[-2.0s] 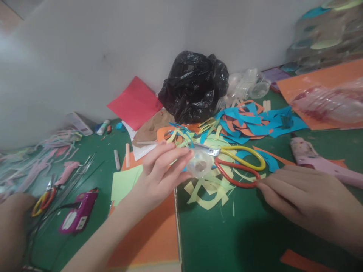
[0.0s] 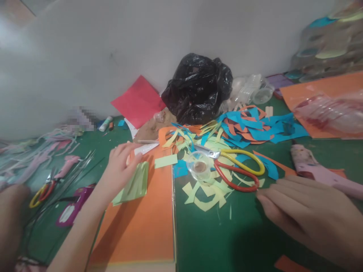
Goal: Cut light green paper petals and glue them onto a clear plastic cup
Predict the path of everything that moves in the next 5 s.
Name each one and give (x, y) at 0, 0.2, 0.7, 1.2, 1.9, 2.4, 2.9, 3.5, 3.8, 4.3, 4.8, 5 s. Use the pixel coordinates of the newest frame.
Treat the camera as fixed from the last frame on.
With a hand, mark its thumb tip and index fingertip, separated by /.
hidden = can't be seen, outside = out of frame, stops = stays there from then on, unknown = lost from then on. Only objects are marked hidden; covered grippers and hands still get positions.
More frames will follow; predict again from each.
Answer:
light green paper piece: (134, 183) (134, 183) (134, 183) (129, 188) (62, 217) (163, 251) (178, 251) (183, 247) (192, 266) (186, 266) outside outside
left hand: (140, 153)/(140, 147) (128, 170)/(128, 164) (129, 173)/(128, 170) (133, 180)/(130, 169) (100, 193)/(108, 183) (158, 216)/(165, 194) (174, 214)/(175, 199) (181, 210)/(179, 190) (183, 216)/(188, 199) (177, 217)/(184, 201) (177, 214)/(178, 194) (180, 215)/(181, 200)
right hand: (263, 195)/(272, 212) (261, 195)/(271, 209) (265, 193)/(278, 212) (270, 188)/(284, 202) (261, 199)/(272, 211) (173, 242)/(172, 215) (178, 238)/(186, 228) (183, 224)/(191, 212) (184, 221)/(198, 215) (183, 219)/(199, 218) (180, 228)/(206, 231) (180, 233)/(204, 236)

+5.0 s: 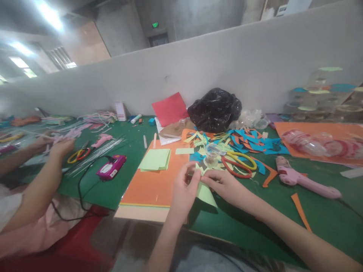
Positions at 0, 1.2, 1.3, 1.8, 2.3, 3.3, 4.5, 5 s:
light green paper piece: (205, 190) (176, 178) (180, 180) (201, 185) (199, 178) (200, 170) (205, 171) (208, 174)
left hand: (200, 169)/(199, 167) (162, 162)/(166, 167) (163, 162)/(168, 167) (187, 166)/(188, 172) (191, 165)/(181, 159) (197, 167)/(190, 159) (204, 170)/(205, 172) (206, 173)/(209, 170)
right hand: (199, 177)/(212, 188) (201, 177)/(213, 188) (202, 176)/(212, 187) (203, 178)/(207, 186) (206, 170)/(205, 176) (204, 173)/(205, 178) (204, 171)/(208, 176) (206, 167)/(213, 176)

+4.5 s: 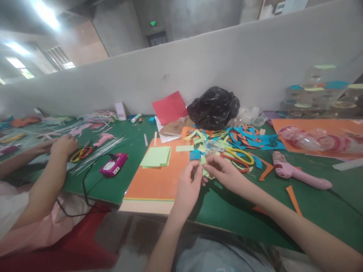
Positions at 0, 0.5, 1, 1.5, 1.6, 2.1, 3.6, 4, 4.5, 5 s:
left hand: (203, 165)/(204, 167) (206, 168)/(208, 166) (206, 169)/(208, 170) (206, 169)/(207, 171) (206, 169)/(207, 171) (206, 169)/(207, 173) (197, 165)/(198, 165) (204, 167)/(198, 161) (204, 169)/(203, 170) (202, 168)/(206, 171)
right hand: (204, 165)/(208, 171) (205, 162)/(212, 170) (206, 161)/(215, 169) (206, 159)/(212, 167) (207, 159)/(213, 167) (206, 159)/(212, 168) (200, 171)/(211, 181) (202, 167)/(208, 175) (207, 167)/(208, 175) (208, 168)/(211, 175)

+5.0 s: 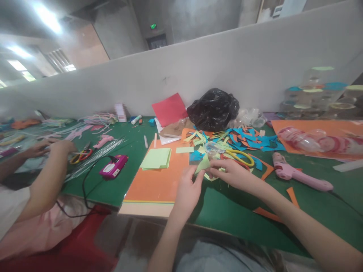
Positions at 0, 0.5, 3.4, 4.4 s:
light green paper piece: (204, 164) (208, 163) (176, 158) (180, 153)
scissors with red and yellow handles: (230, 156) (230, 156) hidden (212, 177)
left hand: (203, 170)/(206, 172) (204, 171)/(206, 175) (177, 163)/(177, 166) (184, 163)/(185, 166)

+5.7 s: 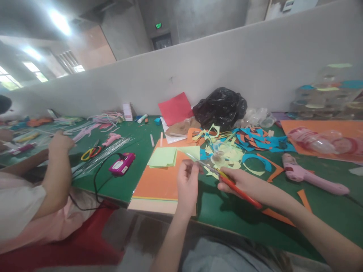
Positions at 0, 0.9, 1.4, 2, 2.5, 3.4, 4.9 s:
light green paper piece: (191, 153) (193, 155) (195, 156) (195, 161) stops
left hand: (196, 162)/(196, 169) (194, 161)/(195, 169) (198, 162)/(199, 172) (185, 165)/(182, 155) (180, 163)/(182, 164) (182, 162)/(180, 167) (189, 160)/(187, 166)
right hand: (214, 189)/(226, 186) (213, 188)/(224, 189) (214, 191)/(223, 187) (214, 193)/(224, 188) (215, 193)/(224, 189) (216, 193)/(228, 191) (214, 190)/(232, 195)

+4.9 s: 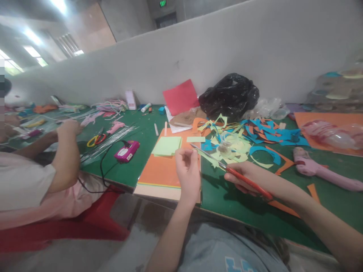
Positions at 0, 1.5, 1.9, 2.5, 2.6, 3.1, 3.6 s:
light green paper piece: (200, 151) (214, 147) (214, 149) (220, 152) (221, 152) (222, 154) (223, 160)
scissors with red and yellow handles: (229, 169) (268, 133) (255, 147) (264, 146) stops
left hand: (195, 149)/(192, 155) (218, 161)/(216, 150) (215, 158)/(215, 150) (221, 156)/(215, 156) (221, 155)/(216, 157) (222, 154)/(218, 154) (214, 153)/(214, 151)
right hand: (219, 180)/(237, 185) (258, 132)/(267, 147) (249, 146)/(259, 156) (230, 160)/(227, 157) (225, 165)/(219, 158) (223, 162)/(221, 161) (232, 156)/(235, 163)

